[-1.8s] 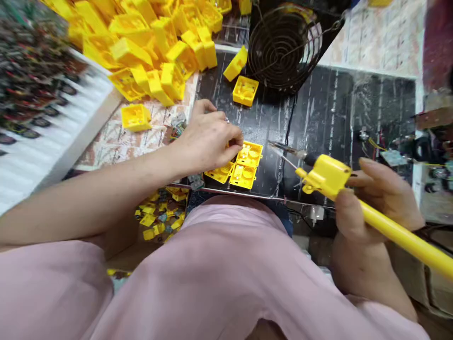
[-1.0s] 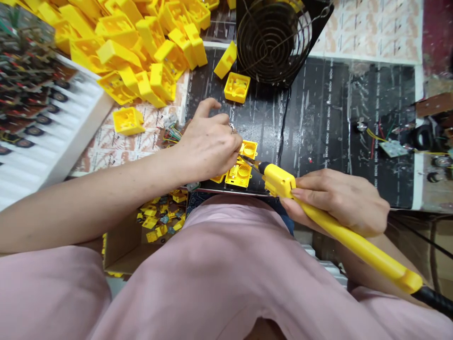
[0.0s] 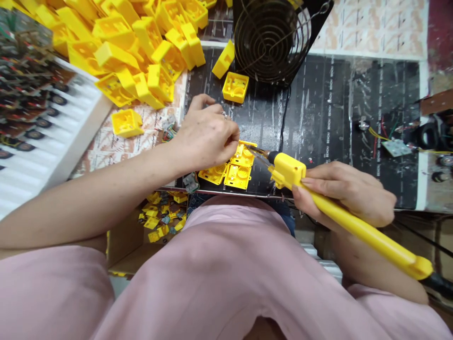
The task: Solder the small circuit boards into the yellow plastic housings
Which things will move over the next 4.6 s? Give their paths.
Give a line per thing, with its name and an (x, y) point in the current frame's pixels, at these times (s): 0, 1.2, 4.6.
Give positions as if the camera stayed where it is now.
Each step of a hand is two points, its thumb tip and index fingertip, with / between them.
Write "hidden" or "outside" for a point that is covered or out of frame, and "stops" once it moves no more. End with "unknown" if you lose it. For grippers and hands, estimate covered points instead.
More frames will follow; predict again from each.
left hand: (232, 139)/(227, 145) (232, 139)/(229, 147) (154, 117)/(180, 112)

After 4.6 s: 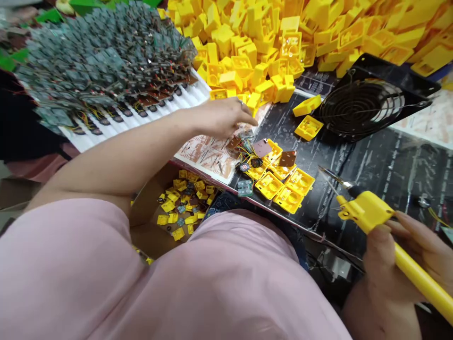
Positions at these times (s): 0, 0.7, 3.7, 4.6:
yellow soldering gun: hidden (374, 219) (359, 248) (346, 247)
small wired circuit board: (244, 188) (243, 186) (259, 199) hidden
left hand: (235, 125)/(252, 128) (239, 178)/(245, 173) (275, 189)/(267, 194) (292, 185)/(276, 190)

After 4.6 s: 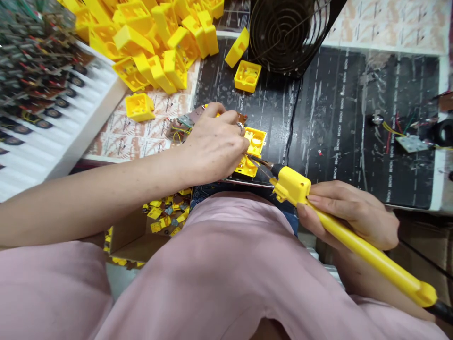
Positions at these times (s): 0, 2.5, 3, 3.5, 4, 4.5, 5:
yellow soldering gun: (299, 192) (318, 165) (314, 161) (306, 68) (242, 77) (243, 80) (261, 83)
yellow plastic housing: (247, 76) (247, 76) (247, 76) (247, 76) (230, 100) (238, 111) (244, 115)
small wired circuit board: hidden hidden (154, 128) (167, 128) (161, 127) (164, 131) (169, 129)
right hand: (292, 201)/(304, 210) (322, 172)/(345, 150) (322, 167)/(342, 150) (270, 127)/(254, 90) (241, 108)/(233, 108) (234, 120)/(236, 109) (244, 127)/(245, 112)

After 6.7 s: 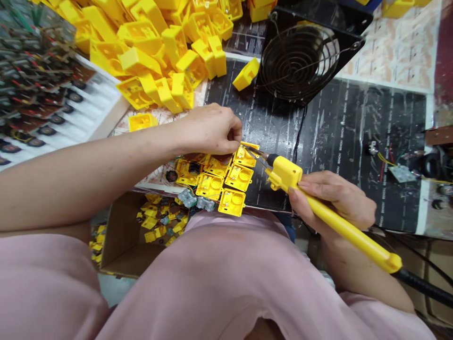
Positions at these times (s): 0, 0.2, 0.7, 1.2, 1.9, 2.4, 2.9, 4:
yellow soldering gun: (290, 179) (285, 180) (301, 179) (308, 177) (312, 180) (312, 184) (287, 189) (316, 182)
left hand: (234, 143)/(229, 145) (235, 143)/(232, 145) (237, 144)/(235, 143) (191, 147)/(191, 149) (229, 148)/(232, 153) (232, 153)/(230, 154) (228, 151)/(225, 153) (236, 150)/(228, 151)
right hand: (285, 185)/(294, 196) (280, 188)/(290, 199) (293, 189)/(305, 190) (306, 184)/(343, 171) (310, 187)/(333, 172) (312, 192)/(345, 177) (277, 199)/(294, 201) (310, 193)/(315, 182)

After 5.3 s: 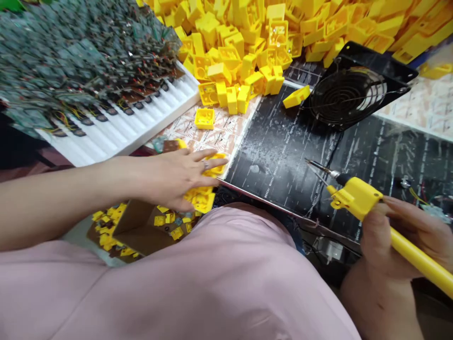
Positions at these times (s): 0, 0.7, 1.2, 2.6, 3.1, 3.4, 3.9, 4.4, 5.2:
yellow soldering gun: (360, 201) (365, 194) hidden (305, 169) (294, 115) (306, 105) (326, 132) (298, 138) (346, 139)
yellow plastic housing: hidden hidden (264, 161) (259, 179) stops
yellow plastic housing: hidden hidden (296, 173) (278, 189) stops
yellow plastic housing: hidden hidden hidden (267, 149) (253, 150) (250, 151) (269, 158) stops
yellow plastic housing: hidden hidden (280, 134) (280, 134) (276, 135) (283, 138) (301, 155) (287, 170) (290, 171)
yellow plastic housing: hidden hidden (265, 121) (265, 121) (265, 121) (265, 121) (265, 121) (237, 151) (239, 173)
left hand: (197, 204)/(216, 188) (258, 130)/(253, 119) (261, 182)/(280, 154) (252, 182)/(259, 155) (246, 142)/(255, 131) (245, 141)/(246, 137) (266, 143)/(256, 142) (237, 143)/(247, 146) (211, 132)/(207, 119)
right hand: (353, 205)/(375, 201) (359, 198)/(392, 189) unknown

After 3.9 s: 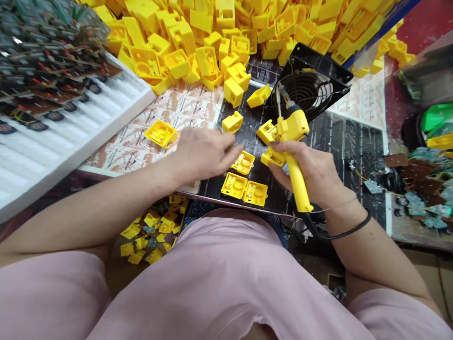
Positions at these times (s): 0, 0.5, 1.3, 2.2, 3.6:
yellow soldering gun: (292, 132) (268, 138) (310, 139) (284, 111) (286, 112)
yellow plastic housing: (161, 133) (161, 133) (165, 134) (220, 160) (220, 160)
yellow plastic housing: (273, 157) (262, 171) stops
yellow plastic housing: (232, 123) (208, 158) (214, 182) stops
yellow plastic housing: (267, 132) (267, 132) (267, 132) (268, 131) (268, 142)
left hand: (238, 146)/(227, 145) (207, 149)/(219, 151) (173, 141)/(166, 125) (225, 104)/(223, 84) (243, 109)/(251, 100)
right hand: (272, 162)/(272, 150) (259, 162)/(257, 153) (279, 169)/(279, 156) (267, 140)/(262, 134) (265, 151)/(262, 135)

